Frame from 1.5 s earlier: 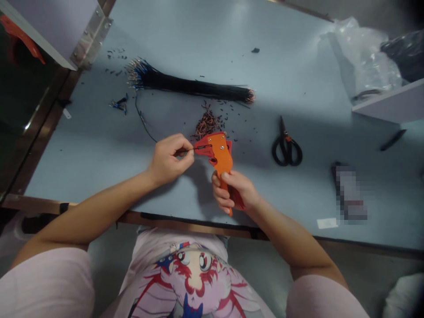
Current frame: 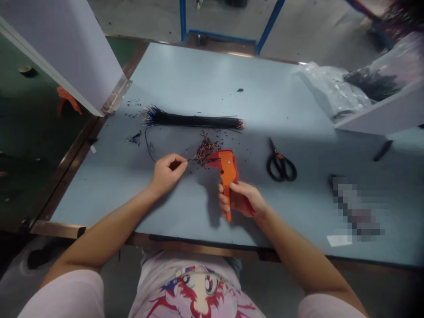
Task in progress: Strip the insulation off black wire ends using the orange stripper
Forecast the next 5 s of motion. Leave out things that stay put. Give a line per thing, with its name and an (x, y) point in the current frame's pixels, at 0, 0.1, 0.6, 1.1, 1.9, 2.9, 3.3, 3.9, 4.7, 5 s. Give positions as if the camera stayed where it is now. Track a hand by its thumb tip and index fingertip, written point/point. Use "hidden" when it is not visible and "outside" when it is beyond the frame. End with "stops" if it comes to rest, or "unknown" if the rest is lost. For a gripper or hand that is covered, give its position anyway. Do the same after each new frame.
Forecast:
orange wire stripper: (229, 176) (228, 175) (219, 178) (221, 180) (219, 185) (219, 185) (220, 188) (220, 188) (230, 173) (220, 180)
single black wire: (152, 159) (153, 162) (158, 165) (157, 162) (164, 164) (164, 165) (165, 165) (164, 167) (154, 159) (163, 162)
left hand: (186, 164)/(186, 166) (186, 164)/(186, 167) (192, 169)/(194, 169) (191, 167)/(193, 167) (194, 173)/(195, 174) (193, 174)/(195, 175) (193, 176)/(194, 177) (194, 177)/(195, 179) (186, 163)/(187, 163) (191, 167)/(191, 168)
right hand: (229, 186)/(222, 191) (228, 186)/(220, 189) (221, 189)/(213, 191) (224, 186)/(212, 192) (222, 198)/(210, 201) (223, 200)/(210, 202) (221, 202)/(211, 206) (216, 202)/(216, 211) (233, 181)/(224, 187) (222, 193)/(213, 195)

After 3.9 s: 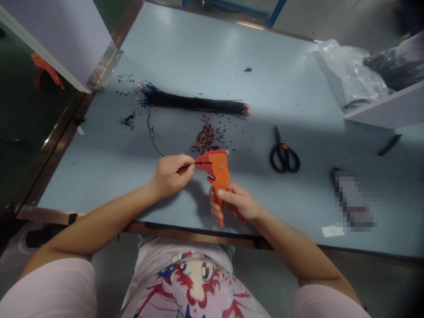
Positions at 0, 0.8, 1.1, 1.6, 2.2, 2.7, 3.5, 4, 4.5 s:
orange wire stripper: (221, 178) (232, 162) (221, 170) (221, 174) (223, 176) (222, 174) (229, 164) stops
single black wire: (160, 153) (149, 144) (159, 148) (172, 155) (177, 160) (176, 160) (170, 158) (176, 136) hidden
left hand: (192, 165)/(193, 167) (184, 149)/(185, 149) (190, 155)/(190, 155) (203, 169)/(203, 170) (210, 176)/(212, 175) (210, 175)/(211, 174) (203, 170)/(205, 171) (169, 142)/(170, 137) (93, 186)/(94, 171)
right hand: (216, 193)/(216, 201) (235, 171)/(224, 177) (222, 183)/(213, 185) (225, 186)/(215, 188) (224, 185)/(218, 195) (219, 178)/(219, 193) (229, 164)/(222, 176) (232, 162)/(219, 173) (232, 164)/(220, 174)

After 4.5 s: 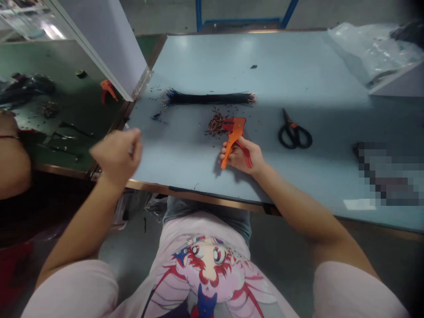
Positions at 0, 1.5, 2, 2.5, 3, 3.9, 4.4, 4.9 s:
orange wire stripper: (235, 136) (224, 135) (236, 125) (235, 127) (234, 137) (230, 142) stops
single black wire: hidden (164, 128) (174, 106) (171, 149) (170, 150) (172, 144) stops
left hand: (141, 143)/(141, 136) (192, 124)/(193, 123) (168, 107)/(172, 96) (205, 131)/(205, 132) (205, 128)/(209, 127) (209, 130)/(209, 133) stops
right hand: (238, 136)/(227, 144) (220, 141)/(217, 141) (228, 132)/(225, 129) (227, 137)/(224, 135) (232, 144)/(224, 149) (228, 151)/(221, 156) (229, 149)/(224, 157) (229, 151)/(225, 159)

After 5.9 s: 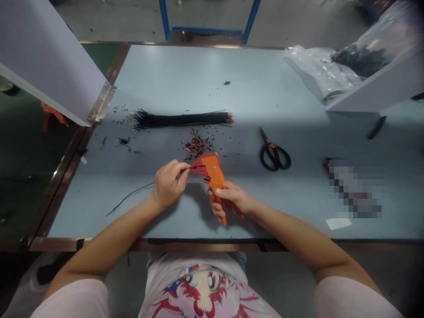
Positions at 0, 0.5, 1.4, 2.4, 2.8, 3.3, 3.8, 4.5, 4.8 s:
orange wire stripper: (216, 179) (222, 169) (216, 171) (215, 180) (215, 181) (216, 181) (216, 180) (220, 172) (215, 179)
single black wire: (146, 186) (142, 189) (142, 192) (148, 192) (149, 191) (149, 190) (149, 190) (139, 192) (143, 191)
left hand: (189, 170)/(189, 170) (183, 165)/(185, 166) (181, 162)/(183, 161) (189, 169)/(190, 170) (190, 171)/(191, 171) (189, 171)/(190, 172) (189, 170)/(191, 170) (180, 160)/(180, 161) (185, 165)/(185, 164)
right hand: (214, 192)/(214, 198) (220, 174)/(219, 184) (219, 194)/(207, 182) (216, 200)/(206, 195) (216, 197)/(208, 196) (212, 196)/(210, 198) (210, 192)/(221, 199) (222, 181)/(216, 183) (217, 192)/(208, 193)

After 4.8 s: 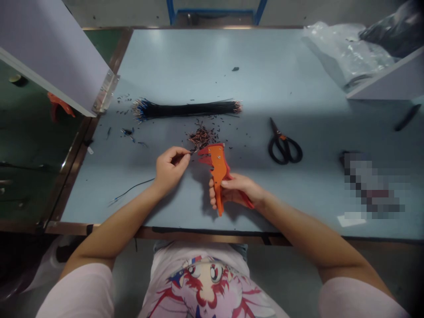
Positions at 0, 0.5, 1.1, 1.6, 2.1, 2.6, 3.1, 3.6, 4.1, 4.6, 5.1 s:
orange wire stripper: (219, 170) (220, 173) (221, 174) (222, 173) (223, 172) (221, 175) (222, 172) (228, 160) (227, 161) (216, 172) (231, 153)
left hand: (188, 155)/(189, 155) (193, 160)/(195, 161) (193, 162)/(195, 165) (193, 160)/(195, 162) (195, 162)/(198, 161) (192, 164)/(194, 169) (192, 164)/(192, 169) (185, 153)/(186, 154) (187, 156)/(189, 157) (180, 149)/(179, 149) (180, 148)/(183, 146)
right hand: (222, 184)/(212, 184) (222, 187)/(211, 187) (221, 186)/(216, 190) (223, 187)/(215, 190) (221, 185)/(216, 189) (219, 186)/(219, 194) (221, 179)/(219, 188) (233, 170)/(224, 173) (230, 176)/(217, 173) (221, 188)/(211, 184) (232, 171)/(220, 161)

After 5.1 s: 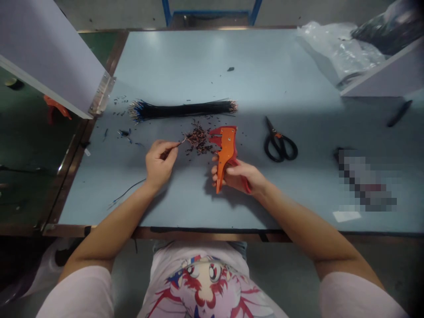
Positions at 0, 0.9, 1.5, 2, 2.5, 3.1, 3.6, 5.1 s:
orange wire stripper: (227, 152) (220, 167) (220, 175) (219, 173) (218, 157) (213, 169) stops
single black wire: (140, 181) (151, 182) (163, 194) (163, 195) (150, 187) (144, 183) (152, 185) (152, 185)
left hand: (176, 148)/(179, 146) (190, 159)/(191, 159) (210, 175)/(208, 174) (210, 175)/(208, 174) (186, 160)/(188, 159) (188, 169)/(186, 174) (199, 180)/(195, 184) (200, 182)/(198, 181)
right hand: (228, 170)/(216, 160) (224, 178)/(210, 179) (224, 184)/(213, 189) (221, 180)/(215, 190) (228, 191)/(213, 165) (214, 199)/(205, 172) (214, 199)/(204, 177) (208, 193)/(209, 188)

